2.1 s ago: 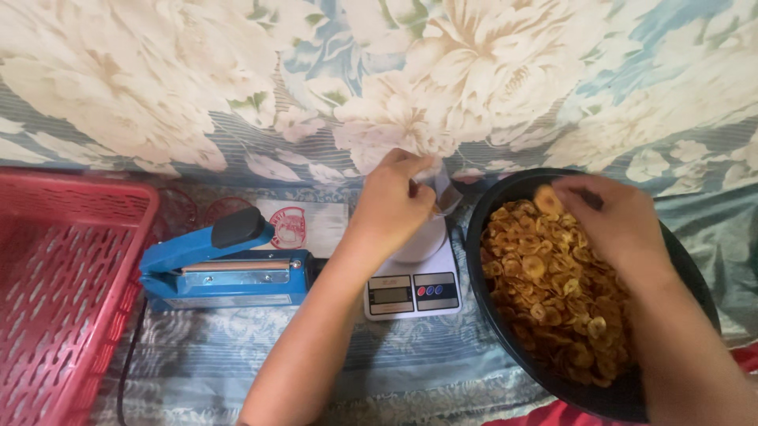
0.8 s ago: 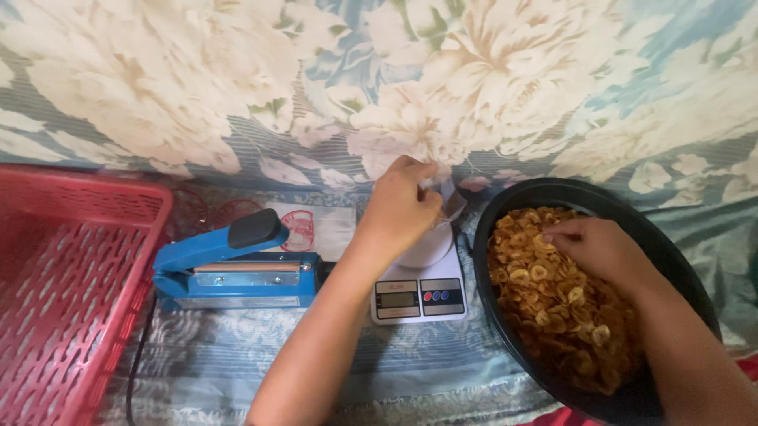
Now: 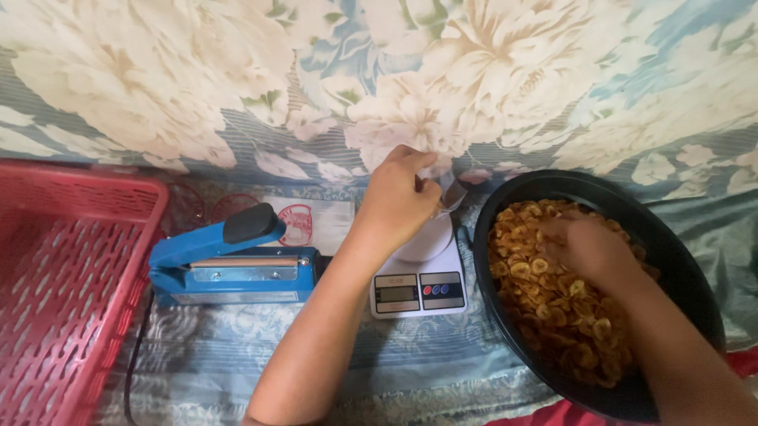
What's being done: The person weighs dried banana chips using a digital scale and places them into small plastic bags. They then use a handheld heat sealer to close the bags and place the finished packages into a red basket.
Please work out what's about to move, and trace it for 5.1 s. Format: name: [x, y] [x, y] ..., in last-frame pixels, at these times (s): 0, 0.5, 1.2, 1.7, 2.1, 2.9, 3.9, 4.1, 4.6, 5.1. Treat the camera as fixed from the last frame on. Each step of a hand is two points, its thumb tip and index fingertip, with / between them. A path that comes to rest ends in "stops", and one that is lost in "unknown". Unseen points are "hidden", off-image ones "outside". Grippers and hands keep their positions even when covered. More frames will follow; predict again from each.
small clear plastic bag of banana chips: [448, 192] [453, 193] [445, 193] [448, 193] [442, 192] [433, 209] [430, 195] [436, 197] [440, 203] [429, 201]
banana chip: hidden hidden hidden hidden hidden hidden [566, 240] [567, 239] [513, 195] hidden
left hand: [426, 185]/[434, 161] [434, 190]/[439, 166] [426, 183]/[432, 160] [428, 184]/[436, 160] [425, 183]/[431, 160] [435, 170]/[426, 169] [414, 172]/[426, 155] [417, 176]/[430, 155] [422, 186]/[433, 167] [412, 183]/[424, 160]
right hand: [543, 247]/[540, 226] [504, 179]/[496, 161] [533, 270]/[532, 265] [539, 208]/[539, 213] [465, 190]/[442, 166] [478, 206]/[466, 184] [578, 239]/[568, 231] [577, 237]/[567, 230] [529, 203]/[525, 182] [547, 195]/[549, 187]

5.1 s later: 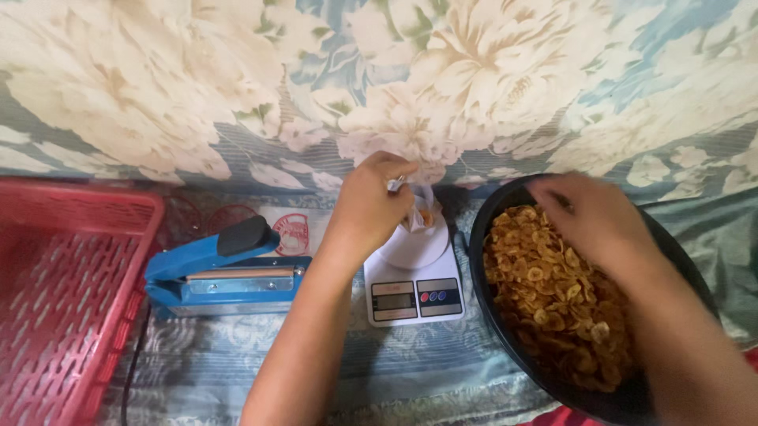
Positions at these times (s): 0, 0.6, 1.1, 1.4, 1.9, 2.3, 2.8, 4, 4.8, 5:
small clear plastic bag of banana chips: [420, 207] [427, 209] [424, 218] [426, 218] [446, 192] [446, 199] [446, 205] [433, 203] [408, 209] [408, 208]
white digital kitchen scale: [412, 265] [412, 265] [412, 265] [412, 265] [407, 264] [390, 260] stops
left hand: [403, 190]/[414, 166] [410, 196]/[417, 173] [417, 199]/[422, 181] [411, 180]/[411, 174] [455, 281]/[454, 259] [431, 278]/[434, 245] [414, 333]/[401, 295] [362, 214]/[352, 193] [348, 213]/[366, 198] [350, 216]/[367, 200]
right hand: [539, 197]/[541, 189] [546, 210]/[546, 184] [433, 215]/[430, 203] [448, 197]/[459, 209] [476, 176]/[482, 177] [480, 179]/[484, 185] [478, 190]/[481, 186] [453, 181]/[458, 176] [421, 196]/[424, 186] [419, 194]/[422, 185]

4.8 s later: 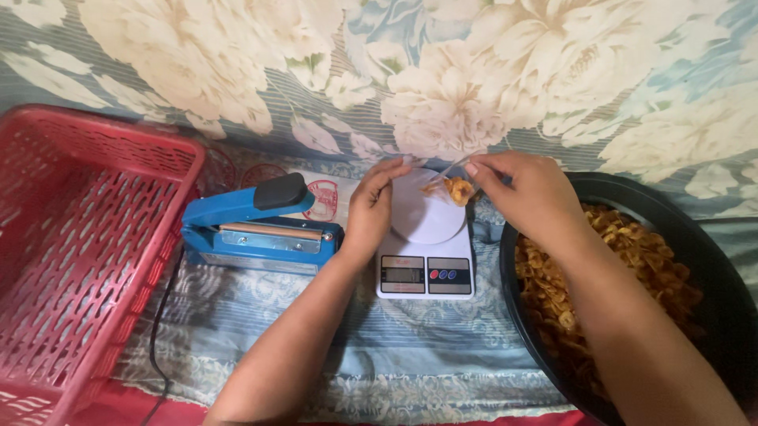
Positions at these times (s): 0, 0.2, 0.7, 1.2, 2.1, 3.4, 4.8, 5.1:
small clear plastic bag of banana chips: [450, 185] [450, 184] [426, 204] [426, 208] [407, 202] [428, 203] [441, 185] [446, 196]
left hand: [387, 182]/[407, 168] [389, 185]/[408, 171] [383, 182]/[400, 166] [383, 189]/[399, 173] [392, 203]/[404, 185] [382, 200]/[396, 178] [399, 209]/[411, 169] [417, 219]/[427, 160]
right hand: [468, 171]/[472, 162] [466, 169]/[470, 160] [449, 234]/[446, 219] [495, 253]/[500, 240] [425, 233]/[419, 203] [468, 240]/[473, 231] [477, 178]/[477, 180] [489, 176]/[479, 165]

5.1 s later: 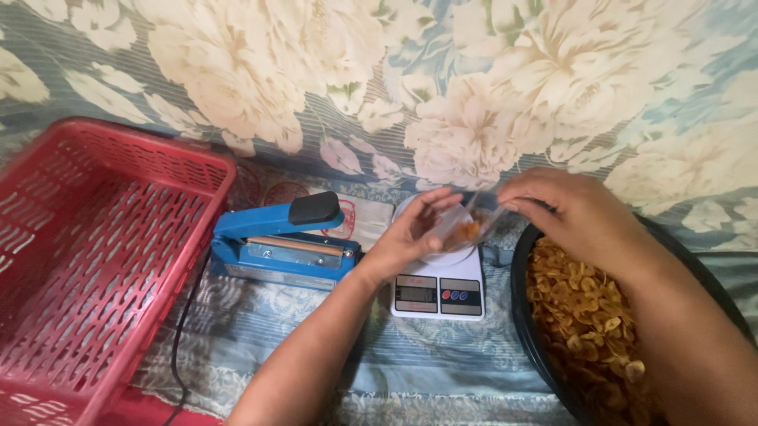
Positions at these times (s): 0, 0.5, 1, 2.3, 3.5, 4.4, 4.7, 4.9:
small clear plastic bag of banana chips: [467, 222] [463, 203] [458, 214] [480, 215] [396, 198] [277, 277] [265, 278] [261, 279]
left hand: [440, 242]/[448, 189] [459, 225]/[457, 205] [427, 194]/[440, 191] [456, 233]/[468, 232] [364, 245]/[368, 227] [293, 289]/[273, 269] [294, 293]/[253, 268] [293, 295]/[246, 270]
right hand: [510, 206]/[500, 195] [505, 205]/[503, 175] [501, 205]/[494, 202] [519, 189]/[504, 183] [403, 171]/[392, 171] [309, 298]/[278, 253] [281, 289]/[249, 255] [276, 290]/[239, 252]

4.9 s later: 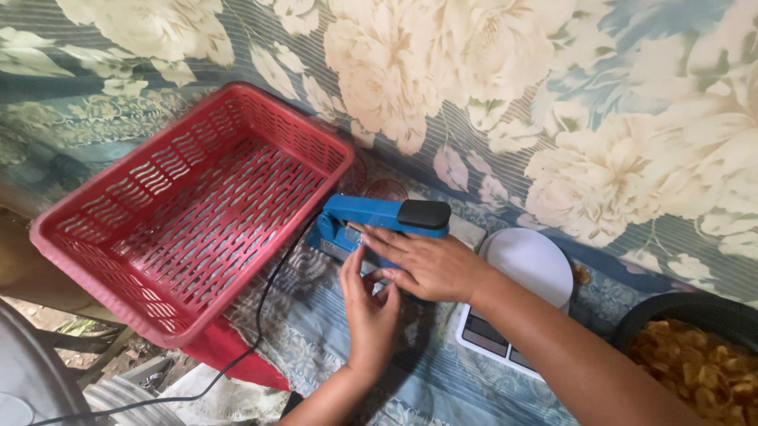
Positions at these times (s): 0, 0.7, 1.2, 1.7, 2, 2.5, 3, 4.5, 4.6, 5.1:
small clear plastic bag of banana chips: [379, 260] [385, 250] [389, 237] [390, 228] [393, 226] [393, 226] [395, 227] [384, 238] [384, 237] [385, 230]
blue heat sealer: [380, 237] [380, 237] [379, 250] [376, 248] [376, 247] [374, 248] stops
left hand: [396, 284]/[363, 246] [396, 279]/[353, 241] [395, 282]/[356, 239] [367, 267]/[349, 253] [355, 261]/[345, 254] [379, 269]/[376, 251] [391, 275]/[379, 261] [393, 267]/[380, 256] [391, 267]/[379, 257] [371, 261]/[367, 253]
right hand: [386, 275]/[366, 229] [468, 213]/[449, 178] [438, 265]/[421, 233] [445, 266]/[421, 238] [446, 265]/[421, 237] [446, 268]/[420, 239] [445, 270]/[421, 241] [438, 264]/[412, 231] [438, 265]/[412, 232] [435, 269]/[411, 238]

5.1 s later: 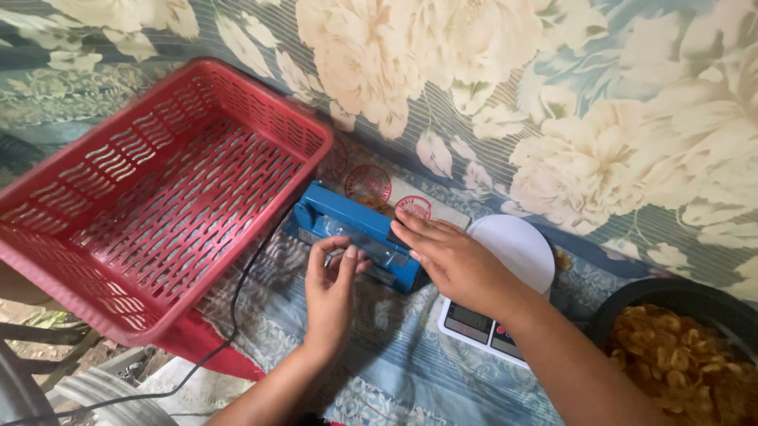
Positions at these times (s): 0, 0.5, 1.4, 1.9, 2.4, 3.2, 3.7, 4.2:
small clear plastic bag of banana chips: [366, 218] [370, 218] [370, 230] [367, 224] [370, 218] [369, 214] [373, 216] [385, 232]
blue heat sealer: [354, 237] [356, 237] [364, 235] [365, 237] [360, 237] [360, 233] [364, 234] [369, 233]
left hand: [352, 251]/[348, 242] [350, 247]/[353, 241] [372, 247]/[368, 239] [372, 249]/[365, 241] [344, 248]/[339, 244] [372, 242]/[380, 259] [374, 243]/[382, 258] [384, 230]/[394, 244]
right hand: [417, 259]/[392, 227] [419, 259]/[395, 227] [420, 230]/[395, 201] [422, 253]/[398, 221] [423, 257]/[400, 226] [421, 257]/[397, 225] [420, 258]/[400, 224] [433, 243]/[428, 174]

